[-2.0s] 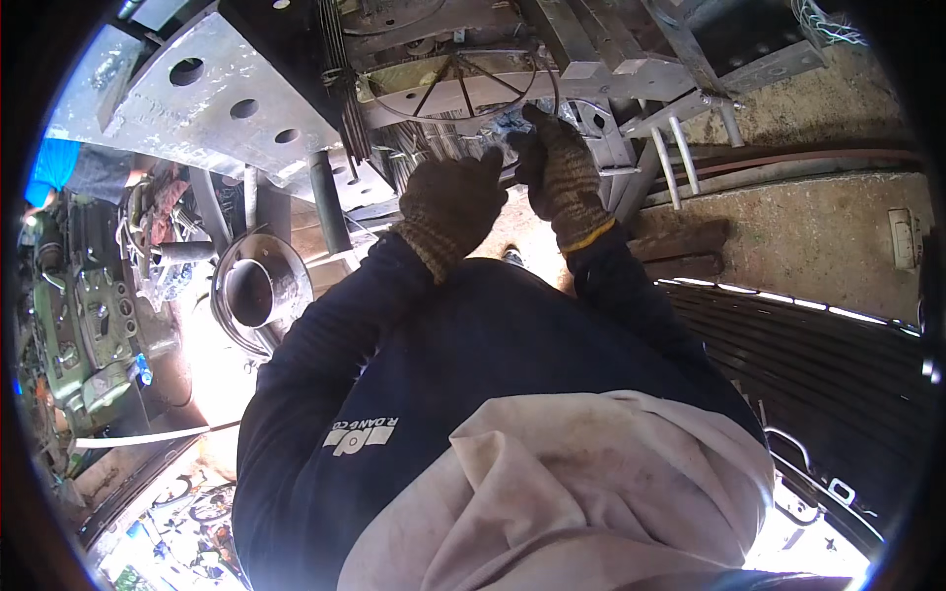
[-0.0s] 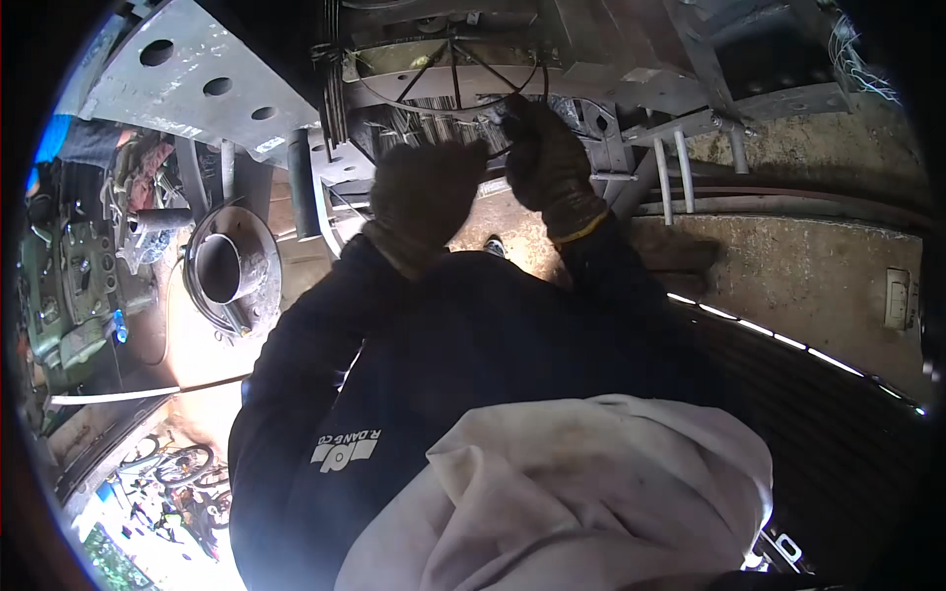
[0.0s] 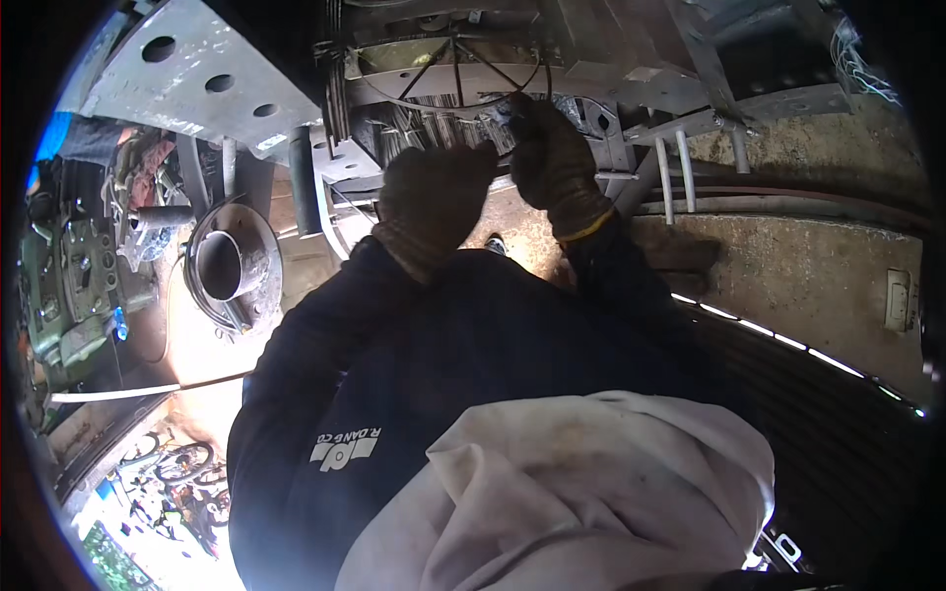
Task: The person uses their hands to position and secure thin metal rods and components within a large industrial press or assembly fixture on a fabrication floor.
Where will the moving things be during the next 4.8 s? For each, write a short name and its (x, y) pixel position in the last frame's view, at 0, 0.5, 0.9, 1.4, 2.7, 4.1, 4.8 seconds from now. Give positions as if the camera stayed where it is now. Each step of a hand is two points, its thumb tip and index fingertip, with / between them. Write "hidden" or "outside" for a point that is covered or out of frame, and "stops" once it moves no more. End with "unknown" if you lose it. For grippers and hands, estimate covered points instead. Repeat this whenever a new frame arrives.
thin metal rod: (520, 139) (387, 176) (186, 304) hidden hidden hidden hidden
thin metal rod: hidden hidden hidden hidden (373, 102) (564, 128) (561, 126)
left hand: (478, 165)/(484, 153) (358, 180)/(362, 161) (203, 318)/(198, 305) (206, 297)/(205, 300) (377, 132)/(385, 122) (482, 49)/(462, 13) (453, 46)/(434, 28)
right hand: (530, 107)/(518, 105) (452, 107)/(427, 105) (427, 121)/(409, 120) (425, 95)/(401, 105) (394, 194)/(396, 184) (584, 217)/(579, 201) (561, 220)/(567, 196)

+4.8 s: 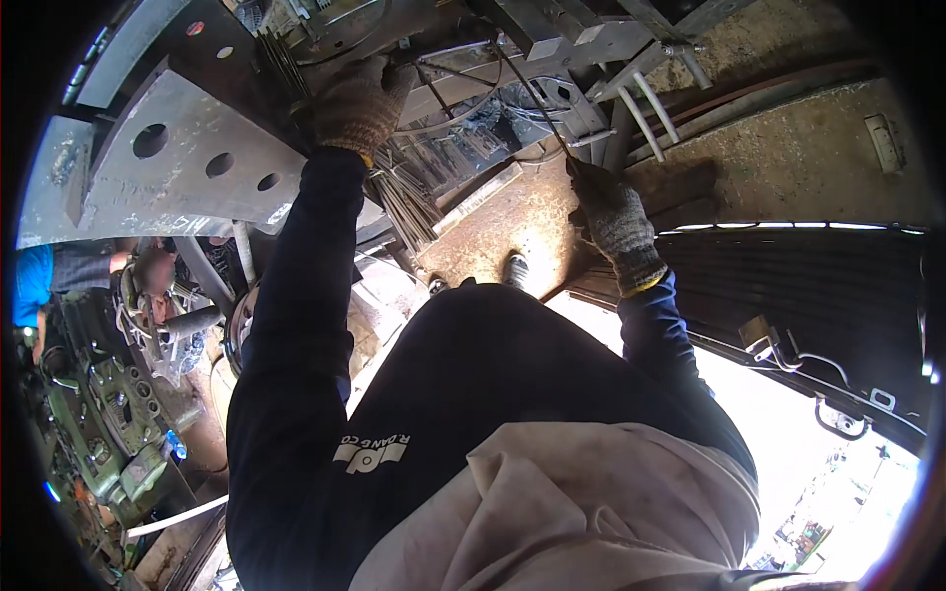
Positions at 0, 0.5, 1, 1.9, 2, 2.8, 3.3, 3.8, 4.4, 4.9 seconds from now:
thin metal rod: (538, 106) (536, 112) (507, 118) (506, 96) (504, 91) (506, 87) (502, 78) (497, 83) (521, 79) (536, 100)
left hand: (413, 70)/(388, 61) (412, 71)/(389, 59) (418, 69)/(388, 59) (420, 75)/(393, 72) (419, 75)/(393, 71) (426, 82)/(396, 75) (416, 87)/(391, 85) (413, 76)/(389, 59) (465, 145)/(467, 127) (534, 200)/(509, 165)
right hand: (572, 190)/(568, 167) (566, 173)/(541, 169) (498, 190)/(484, 165) (493, 136)/(484, 124) (495, 121)/(478, 121) (483, 103)/(457, 104) (500, 89)/(470, 96) (485, 116)/(469, 111) (501, 164)/(509, 133) (533, 141)/(513, 137)

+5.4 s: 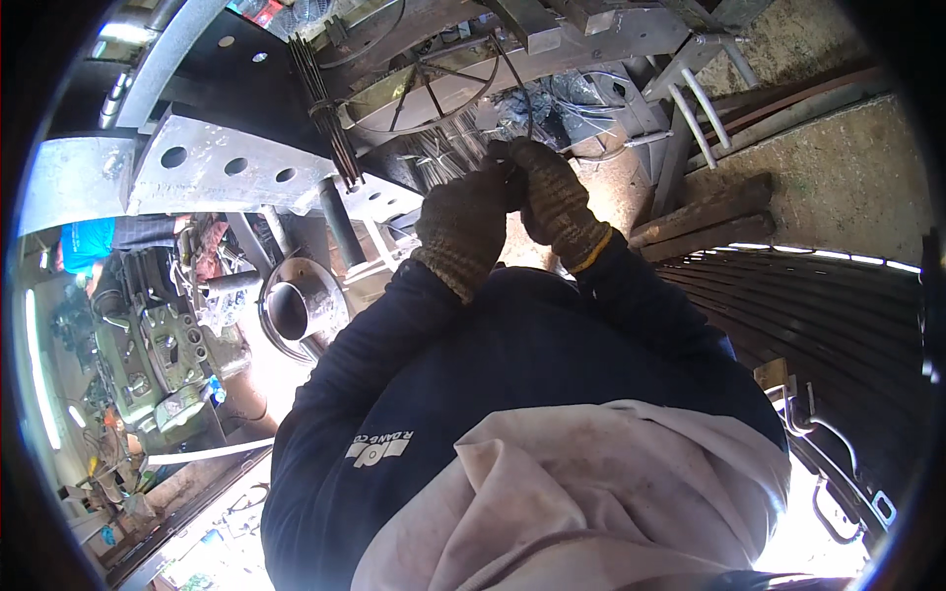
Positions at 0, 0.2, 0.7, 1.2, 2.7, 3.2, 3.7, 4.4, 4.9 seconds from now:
thin metal rod: (529, 115) (527, 118) (519, 98) (510, 91) (496, 78) (492, 80) (496, 88) (504, 101) (525, 100)
left hand: (499, 191)/(495, 182) (503, 193)/(503, 181) (497, 187)/(494, 173) (471, 167)/(479, 147) (479, 114)/(481, 101) (488, 121)/(485, 107) (456, 142)/(461, 137) (450, 171)/(448, 161) (478, 182)/(477, 157)
right hand: (512, 156)/(490, 155) (505, 171)/(495, 164) (536, 60)/(473, 74) (529, 55)/(466, 68) (499, 71)/(467, 73) (480, 85)/(462, 78) (475, 102)/(465, 115) (478, 160)/(477, 122) (511, 102)/(497, 112)

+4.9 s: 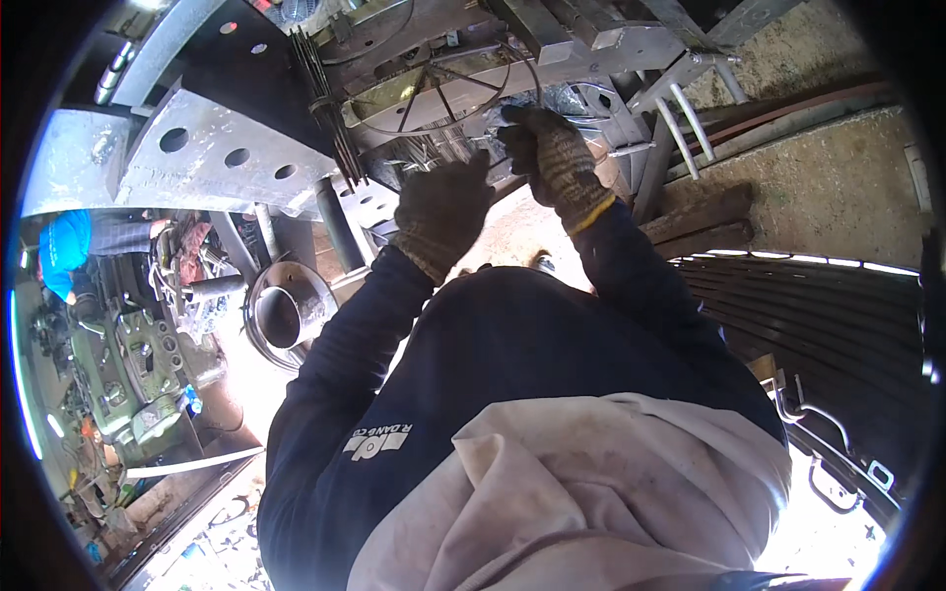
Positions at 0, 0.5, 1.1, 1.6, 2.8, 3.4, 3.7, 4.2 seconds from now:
thin metal rod: (537, 109) (511, 140) (403, 218) (261, 350) hidden hidden hidden hidden
thin metal rod: hidden hidden hidden hidden (360, 174) (390, 176) (431, 203) (533, 111)
left hand: (486, 187)/(485, 162) (472, 165)/(464, 164) (383, 246)/(381, 224) (271, 362)/(264, 351) (248, 354)/(236, 349) (400, 222)/(399, 202) (443, 201)/(459, 185) (480, 127)/(468, 103)
right hand: (522, 111)/(507, 119) (503, 115)/(497, 120) (417, 185)/(405, 172) (434, 167)/(421, 154) (370, 171)/(378, 187) (438, 255)/(440, 253) (514, 297)/(501, 287) (569, 210)/(568, 188)

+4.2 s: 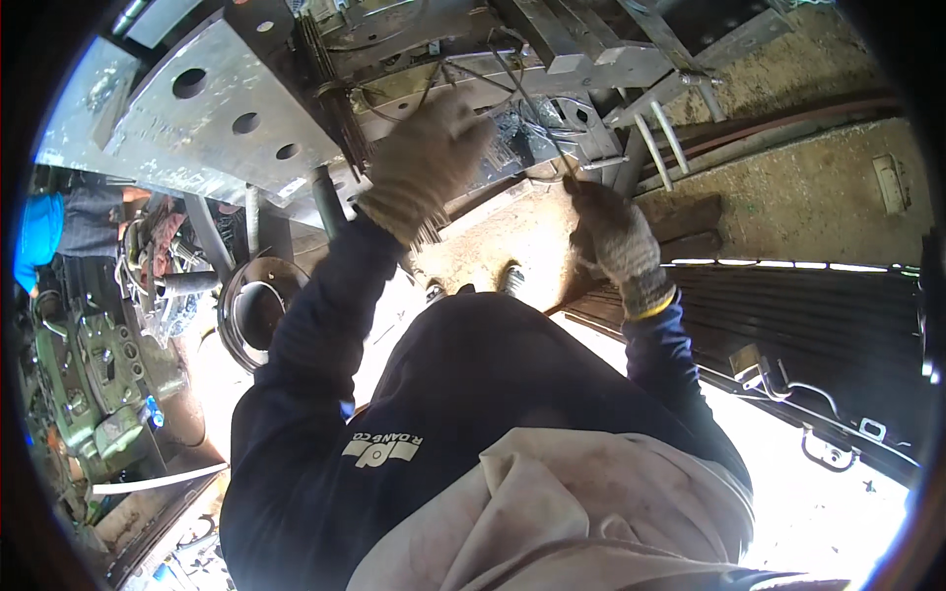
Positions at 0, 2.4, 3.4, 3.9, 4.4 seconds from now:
thin metal rod: (537, 115) (518, 97) (523, 91) stops
left hand: (494, 124)/(479, 102) (441, 75)/(424, 61) (445, 77)/(427, 69) (429, 75)/(414, 67) (444, 81)/(427, 80)
right hand: (568, 210)/(565, 190) (500, 157)/(488, 133) (506, 114)/(494, 107) (490, 112)/(477, 118) (509, 101)/(492, 97)

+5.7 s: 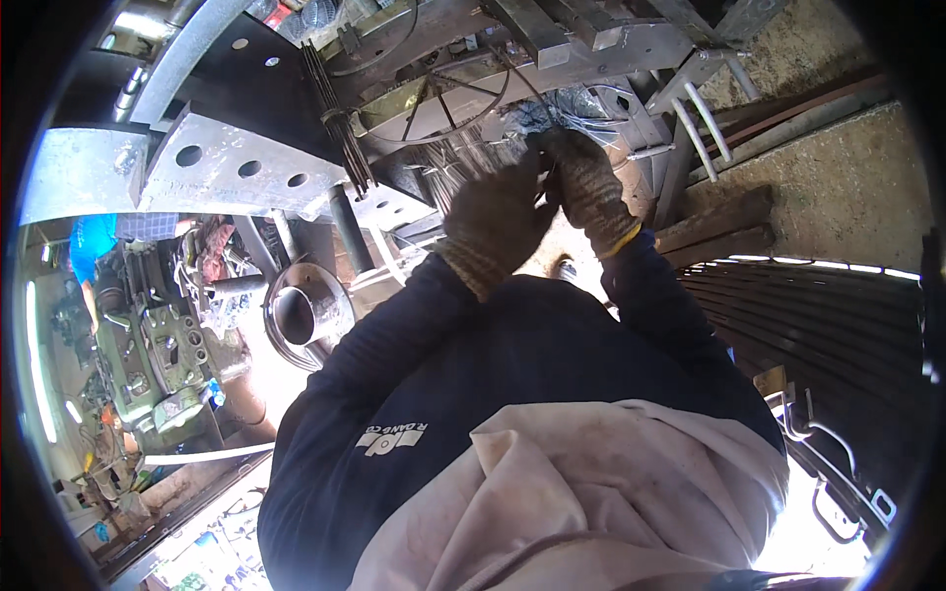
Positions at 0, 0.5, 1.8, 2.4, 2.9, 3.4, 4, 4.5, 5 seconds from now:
thin metal rod: (542, 103) (545, 125) (514, 112) (512, 112) (504, 101) (504, 92) (506, 90) (507, 87) (512, 98)
left hand: (554, 204)/(532, 144) (530, 207)/(523, 168) (469, 169)/(491, 134) (489, 142)/(497, 128) (480, 137)/(495, 116) (485, 135)/(496, 118) (496, 122)/(496, 112) (500, 130)/(493, 116) (447, 159)/(437, 160)
right hand: (540, 145)/(531, 147) (534, 164)/(521, 158) (542, 79)/(484, 83) (526, 82)/(482, 87) (515, 86)/(481, 84) (508, 85)/(479, 85) (508, 82)/(475, 87) (498, 85)/(484, 91) (505, 96)/(487, 104)

